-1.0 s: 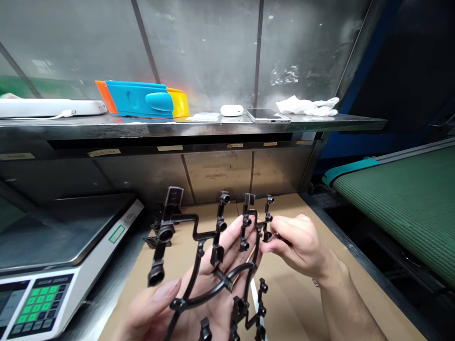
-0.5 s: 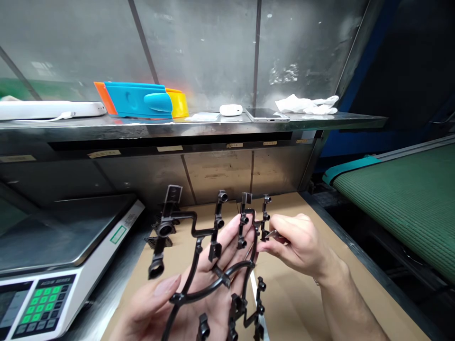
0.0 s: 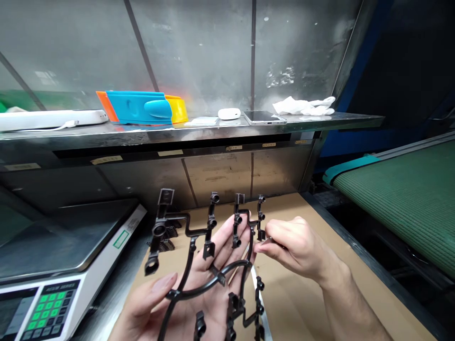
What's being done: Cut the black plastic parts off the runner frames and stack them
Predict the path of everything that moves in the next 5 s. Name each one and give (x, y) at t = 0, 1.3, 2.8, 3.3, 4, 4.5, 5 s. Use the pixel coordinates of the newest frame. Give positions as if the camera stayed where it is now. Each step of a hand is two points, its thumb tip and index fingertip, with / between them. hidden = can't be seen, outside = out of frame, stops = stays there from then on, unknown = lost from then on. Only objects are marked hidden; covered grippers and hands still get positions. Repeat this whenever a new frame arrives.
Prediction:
black plastic runner frame: (218, 275) (273, 311) outside outside outside outside outside
utility knife: (269, 239) (320, 288) (350, 317) stops
left hand: (168, 258)/(219, 211) (294, 317)/(303, 287) outside outside outside outside outside
right hand: (258, 249)/(280, 252) (336, 299)/(323, 284) outside outside outside outside outside

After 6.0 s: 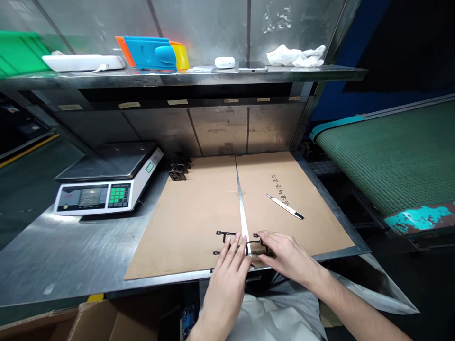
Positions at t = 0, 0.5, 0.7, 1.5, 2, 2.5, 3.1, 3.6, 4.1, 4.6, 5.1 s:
black plastic runner frame: (240, 247) (236, 241) (224, 250) (239, 248) (239, 250) (244, 250) (240, 253) (243, 253) (247, 252) (247, 252) (226, 251)
stack of black plastic parts: (264, 246) (265, 240) (268, 240) (255, 244) (257, 244) (258, 243) (257, 247) (258, 244) (257, 245) (257, 247) (261, 246)
left hand: (240, 265)/(252, 262) (238, 256)/(246, 253) (226, 253)/(235, 245) (236, 261)/(246, 250) (239, 264)/(249, 258) (240, 257)/(250, 241) (234, 262)/(243, 261) (236, 262)/(248, 257) (244, 260)/(252, 248) (243, 261)/(250, 255) (221, 258)/(226, 256)
right hand: (264, 255)/(254, 237) (265, 251)/(260, 229) (267, 249)/(264, 226) (256, 251)/(254, 229) (257, 252)/(255, 226) (260, 250)/(253, 234) (260, 253)/(255, 234) (258, 252)/(251, 236) (256, 254)/(251, 241) (254, 257)/(250, 245) (260, 252)/(257, 234)

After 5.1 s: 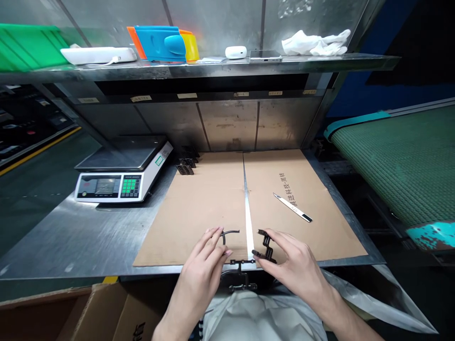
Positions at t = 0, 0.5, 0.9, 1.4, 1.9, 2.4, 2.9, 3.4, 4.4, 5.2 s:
black plastic runner frame: (229, 248) (237, 242) (243, 237) (246, 239) (245, 242) (226, 238) (282, 285) (370, 270) hidden hidden
stack of black plastic parts: (265, 246) (255, 265) (255, 260) (256, 262) (254, 268) (268, 258) (347, 267) (297, 258) (230, 246) (240, 221)
left hand: (224, 254)/(229, 253) (234, 244)/(239, 243) (241, 239)/(246, 240) (242, 239)/(247, 241) (242, 246)/(248, 246) (227, 241)/(232, 237) (284, 286)/(295, 281) (384, 286)/(384, 295) (223, 252)/(227, 231) (244, 242)/(223, 207)
right hand: (263, 253)/(261, 234) (260, 273)/(246, 250) (260, 268)/(249, 243) (261, 271)/(249, 253) (260, 276)/(248, 260) (267, 266)/(266, 242) (337, 274)/(352, 253) unknown

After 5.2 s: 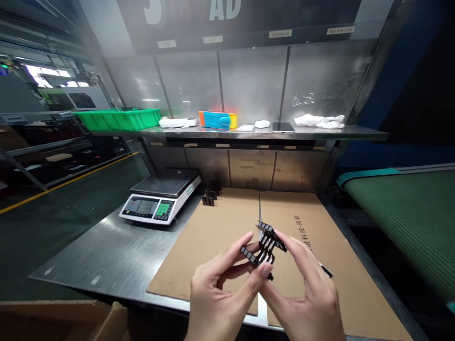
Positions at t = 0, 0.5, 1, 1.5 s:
stack of black plastic parts: (264, 248) (251, 236) (233, 204) (207, 197)
left hand: (267, 266)/(252, 235) (233, 236)/(238, 224) unknown
right hand: (265, 264)/(276, 234) (250, 247)/(256, 221) (232, 212)/(233, 196) (207, 198)/(208, 189)

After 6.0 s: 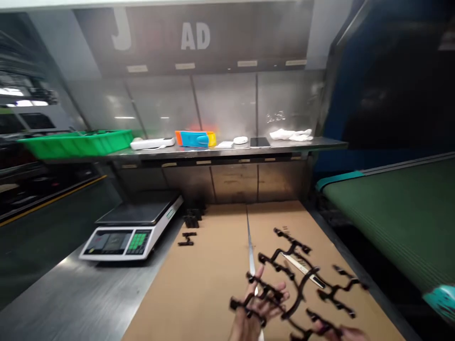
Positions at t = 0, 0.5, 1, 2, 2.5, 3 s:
utility knife: (304, 270) (304, 270) (304, 270) (297, 265) outside (288, 328)
black plastic runner frame: (297, 292) (222, 314) (226, 320) (211, 311) (205, 308) (210, 301)
left hand: (240, 294)/(273, 279) (196, 311)/(218, 275) outside/(233, 285) unknown

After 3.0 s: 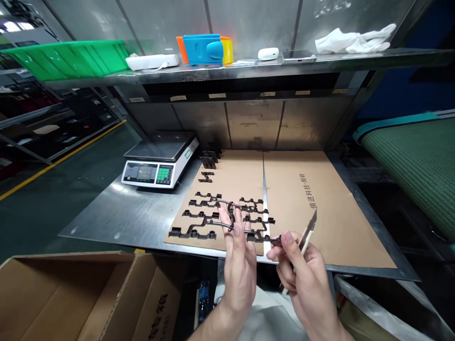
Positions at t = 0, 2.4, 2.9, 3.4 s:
utility knife: (303, 246) (292, 212) (286, 215) (287, 221)
black plastic runner frame: (227, 219) (268, 247) (264, 244) (257, 245)
right hand: (285, 233)/(276, 254) (276, 206)/(269, 213) (274, 208)/(265, 212) (275, 210)/(267, 209)

